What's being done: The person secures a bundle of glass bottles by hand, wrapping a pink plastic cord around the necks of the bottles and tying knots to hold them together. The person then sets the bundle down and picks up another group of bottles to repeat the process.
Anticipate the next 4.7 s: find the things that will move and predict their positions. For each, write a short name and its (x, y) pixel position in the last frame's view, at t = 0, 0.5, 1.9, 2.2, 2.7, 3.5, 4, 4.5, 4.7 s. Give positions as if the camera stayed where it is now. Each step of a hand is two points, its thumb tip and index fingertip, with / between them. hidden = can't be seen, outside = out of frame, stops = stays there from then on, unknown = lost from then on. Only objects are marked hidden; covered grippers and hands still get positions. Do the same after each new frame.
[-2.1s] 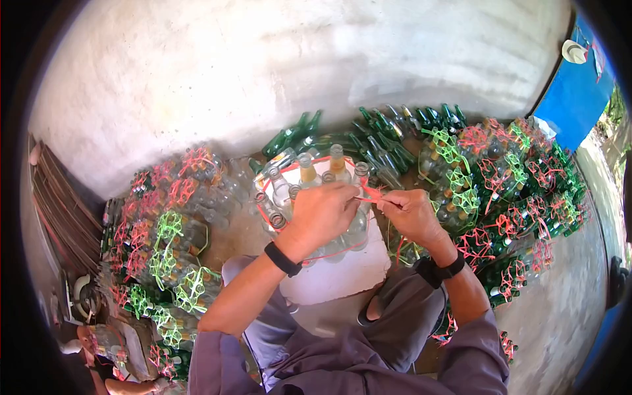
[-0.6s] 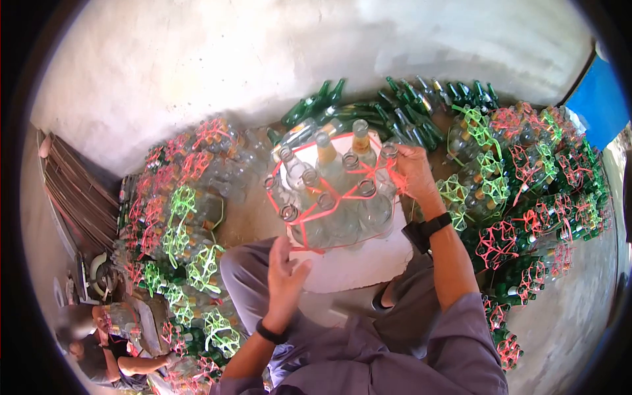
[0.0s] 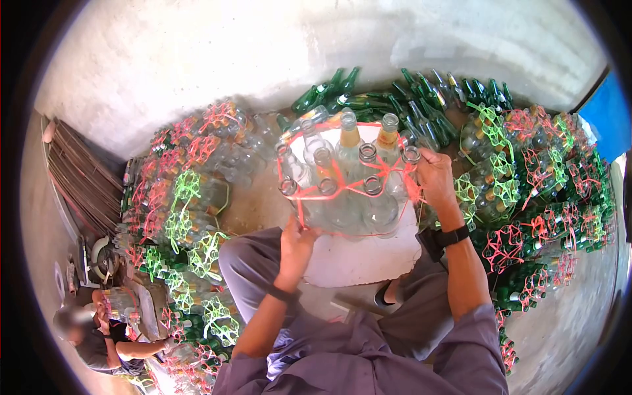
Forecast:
bundle of clear glass bottles: (348, 180) (344, 170) (350, 161) stops
pink plastic cord: (408, 178) (377, 197) (363, 200) (373, 200) (369, 200) (380, 202) (380, 201) (362, 194) (354, 193)
left hand: (317, 230)/(308, 207) (302, 174)/(303, 153) (327, 204)/(333, 186) (364, 214)/(382, 179) (362, 217)/(384, 164) (374, 219)/(412, 192) (373, 210)/(408, 194) (353, 191)/(375, 167) (339, 189)/(370, 170)
right hand: (414, 156)/(409, 166) (388, 192)/(386, 211) (371, 205)/(376, 214) (367, 202)/(369, 215) (363, 198)/(358, 208) (366, 201)/(366, 215) (362, 201)/(366, 221) (363, 198)/(362, 223) (362, 202)/(365, 226)

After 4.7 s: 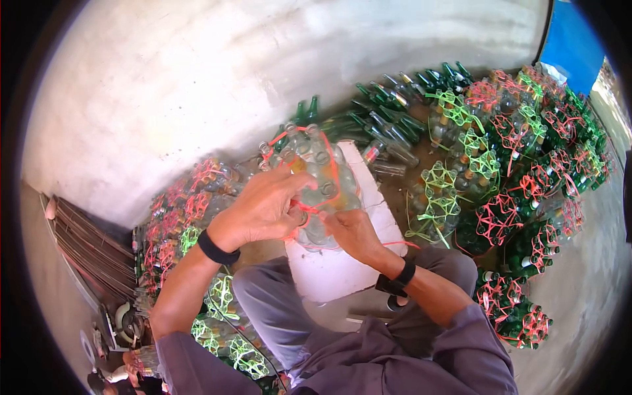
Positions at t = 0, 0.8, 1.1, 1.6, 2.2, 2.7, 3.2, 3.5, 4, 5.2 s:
pink plastic cord: (309, 209) (307, 207) (308, 204) (311, 205) (332, 199) (337, 200) (341, 202) (331, 200) (346, 186) (332, 197)
left hand: (290, 209)/(309, 187) (276, 182)/(284, 177) (283, 171)/(290, 168) (292, 171)/(298, 174) (303, 187)/(302, 171) (317, 215)/(317, 182) (316, 215)/(320, 187) (315, 215)/(316, 183) (315, 213)/(313, 180) (310, 235)/(266, 202)
right hand: (322, 215)/(334, 236) (322, 214)/(324, 228) (324, 213)/(327, 226) (323, 217)/(329, 233) (349, 204)/(348, 218) (350, 200)/(355, 217) (357, 212)/(365, 226) (347, 197)/(368, 201) (351, 175)/(358, 182) (338, 205)/(349, 218)

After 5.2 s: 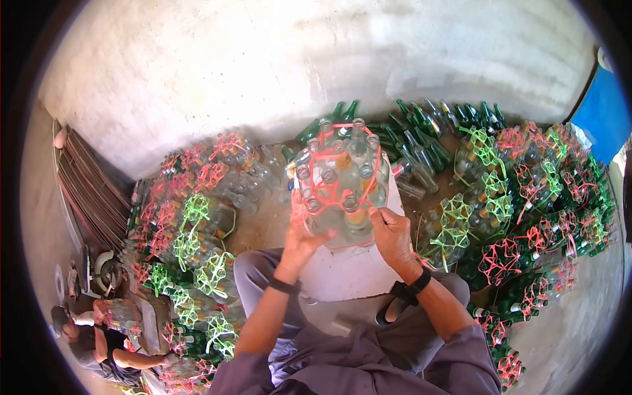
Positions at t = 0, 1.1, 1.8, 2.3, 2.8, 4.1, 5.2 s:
pink plastic cord: (367, 201) (358, 197) (349, 192) (347, 189) (364, 193) (374, 164) (385, 186)
left hand: (334, 232)/(299, 189) (352, 222)/(363, 166) (327, 189)/(341, 165) (315, 162)/(318, 161) (320, 166)/(329, 161) (350, 208)/(355, 165) (353, 212)/(350, 175)
right hand: (372, 210)/(378, 225) (356, 198)/(359, 214) (362, 198)/(378, 220) (364, 195)/(373, 216) (393, 196)/(394, 212) (378, 162)/(389, 164) (388, 188)/(385, 200)

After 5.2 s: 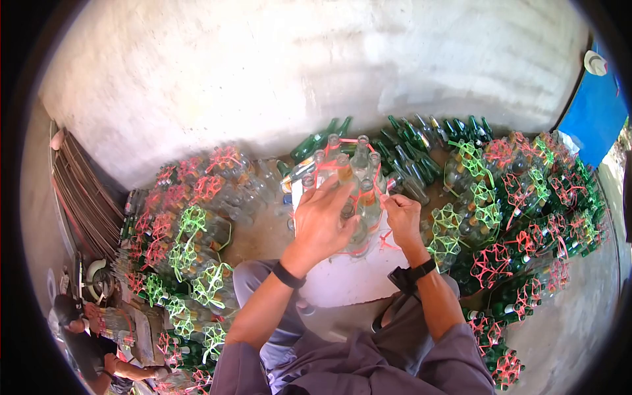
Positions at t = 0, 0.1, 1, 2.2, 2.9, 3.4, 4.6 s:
pink plastic cord: (381, 196) (380, 195) (375, 196) (364, 188) (366, 188) (361, 187) (357, 180)
left hand: (354, 218)/(352, 184) (355, 223)/(353, 186) (326, 236)/(300, 217) (364, 204)/(369, 157) (372, 193)/(382, 163) (349, 175)/(362, 162) (344, 145)/(350, 143)
right hand: (384, 197)/(381, 208) (384, 197)/(382, 208) (377, 196)/(375, 202) (364, 191)/(370, 211) (366, 193)/(374, 212) (370, 192)/(382, 212) (368, 189)/(365, 195)

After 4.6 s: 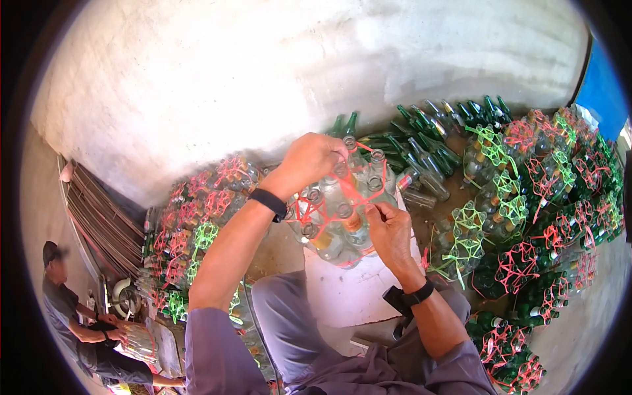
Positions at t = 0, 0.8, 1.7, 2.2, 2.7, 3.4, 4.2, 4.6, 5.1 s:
pink plastic cord: (355, 197) (365, 209) (375, 208) (384, 179) (387, 181) (384, 190) (364, 213) (361, 216) (357, 216)
left hand: (336, 157)/(343, 155) (358, 223)/(358, 179) (350, 218)/(342, 172) (347, 217)/(341, 177) (324, 254)/(289, 218) (326, 249)/(290, 229) (317, 235)/(291, 213) (330, 230)/(295, 210) (313, 244)/(303, 216)
right hand: (369, 208)/(366, 214) (375, 221)/(379, 244) (389, 220)/(406, 227) (393, 170)/(406, 185) (396, 179)/(396, 191) (395, 188)/(395, 201) (369, 217)/(366, 220) (365, 219)/(365, 231) (366, 220)/(358, 232)

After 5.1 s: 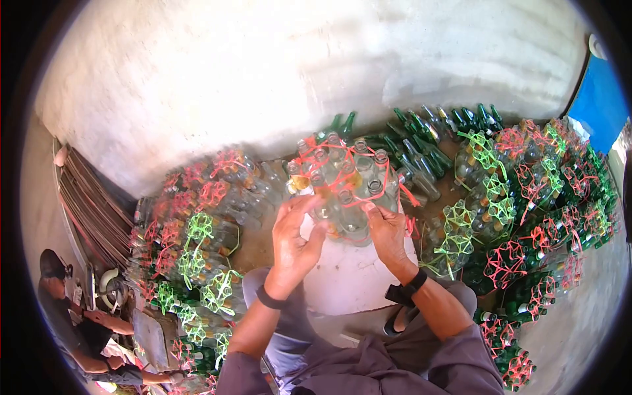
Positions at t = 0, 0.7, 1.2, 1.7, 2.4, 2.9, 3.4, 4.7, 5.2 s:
pink plastic cord: (360, 202) (364, 199) (361, 203) (362, 201) (354, 190) (356, 189) (360, 190) (373, 212) (380, 212)
left hand: (322, 224)/(315, 196) (364, 212)/(369, 170) (367, 214)/(378, 178) (360, 191)/(371, 171) (333, 167)/(337, 168) (340, 152)/(344, 153) (344, 153)/(347, 155) (356, 210)/(358, 170) (356, 207)/(361, 179)
right hand: (368, 206)/(360, 217) (366, 203)/(356, 214) (354, 214)/(352, 217) (359, 206)/(357, 226) (366, 206)/(365, 224) (368, 205)/(364, 221) (372, 204)/(365, 218) (386, 227)/(386, 246) (393, 223)/(398, 238)

